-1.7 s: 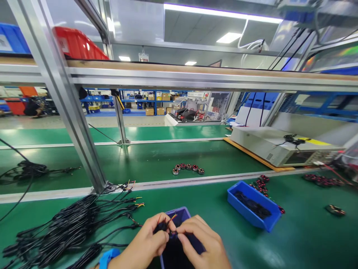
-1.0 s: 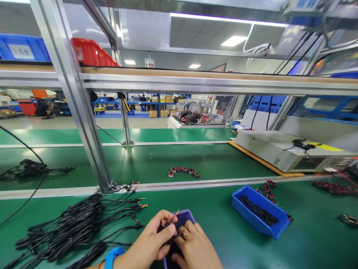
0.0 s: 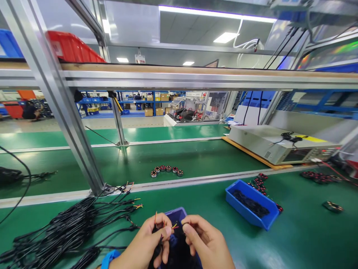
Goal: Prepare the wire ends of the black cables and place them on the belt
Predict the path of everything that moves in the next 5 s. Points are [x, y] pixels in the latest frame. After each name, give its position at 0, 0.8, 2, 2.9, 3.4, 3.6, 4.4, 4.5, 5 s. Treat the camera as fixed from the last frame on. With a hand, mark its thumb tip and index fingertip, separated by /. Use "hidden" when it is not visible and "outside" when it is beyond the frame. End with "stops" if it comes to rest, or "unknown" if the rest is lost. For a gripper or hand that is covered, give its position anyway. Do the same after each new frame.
left hand: [175, 221]/[169, 230] [177, 228]/[171, 235] [177, 230]/[170, 237] [177, 229]/[168, 236] [175, 230]/[167, 235] [176, 229]/[168, 235] [178, 237]/[169, 244] stops
right hand: [183, 223]/[179, 225] [181, 227]/[176, 227] [183, 224]/[179, 226] [180, 224]/[179, 227] [177, 227]/[175, 225] [176, 229]/[174, 228] [180, 228]/[174, 232] stops

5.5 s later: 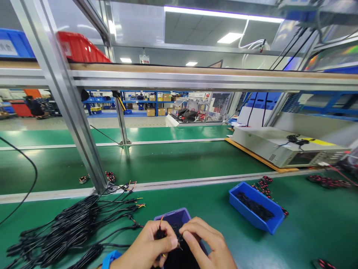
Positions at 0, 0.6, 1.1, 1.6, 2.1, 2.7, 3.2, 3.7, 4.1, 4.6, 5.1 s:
black bundled cable with colored wire ends: [162, 245] [165, 245] [165, 248] [165, 255] [164, 251] [160, 246] [160, 246] [161, 246] [161, 246] [161, 246] [163, 250]
left hand: [181, 235]/[172, 242] [175, 237]/[170, 232] [176, 232]/[170, 231] [176, 229]/[170, 237] [176, 232]/[169, 242] [179, 240]/[168, 245] [179, 243]/[168, 247] [178, 247]/[169, 249] [177, 246]/[170, 249] [174, 247]/[170, 248] [181, 238]/[172, 245]
right hand: [184, 231]/[177, 235] [183, 233]/[176, 237] [187, 236]/[177, 226] [174, 240]/[171, 247] [181, 234]/[175, 239] [188, 239]/[184, 246] [190, 243]/[185, 249] stops

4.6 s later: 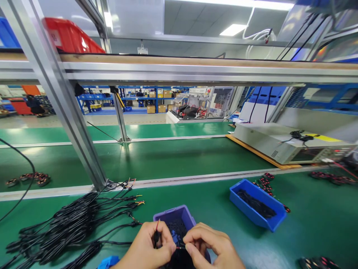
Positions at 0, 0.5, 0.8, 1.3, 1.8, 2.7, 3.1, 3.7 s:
black bundled cable with colored wire ends: [159, 245] [162, 249] [163, 250] [165, 251] [163, 251] [161, 249] [161, 251] [165, 249]
left hand: [173, 245]/[168, 247] [180, 237]/[171, 244] [176, 231]/[170, 238] [178, 235]/[172, 241] [179, 232]/[170, 240] [179, 232]/[170, 239] [178, 234]/[170, 242] [175, 236]/[170, 237]
right hand: [190, 242]/[185, 249] [187, 242]/[183, 248] [187, 234]/[184, 238] [183, 236]/[178, 241] [184, 231]/[180, 236] [187, 224]/[180, 225] [181, 230]/[176, 232] [179, 236]/[174, 242]

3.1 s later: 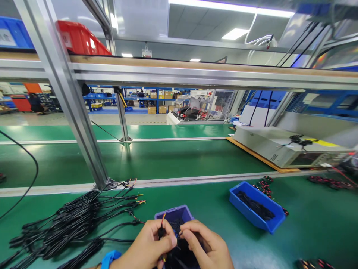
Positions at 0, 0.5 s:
right hand: [183, 228]/[177, 230] [180, 234]/[176, 240]

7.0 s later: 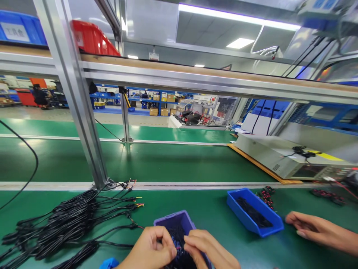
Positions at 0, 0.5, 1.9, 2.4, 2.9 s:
left hand: [179, 245]/[167, 247] [179, 245]/[171, 248] [178, 236]/[171, 244] stops

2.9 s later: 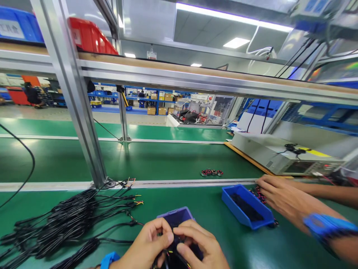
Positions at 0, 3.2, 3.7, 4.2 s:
black bundled cable with colored wire ends: [172, 254] [144, 153] [104, 160] [104, 160]
black bundled cable with colored wire ends: [85, 250] [85, 250] [85, 250] outside
left hand: [176, 230]/[169, 238] [165, 147]/[163, 145] [142, 180]/[143, 174] outside/[73, 236]

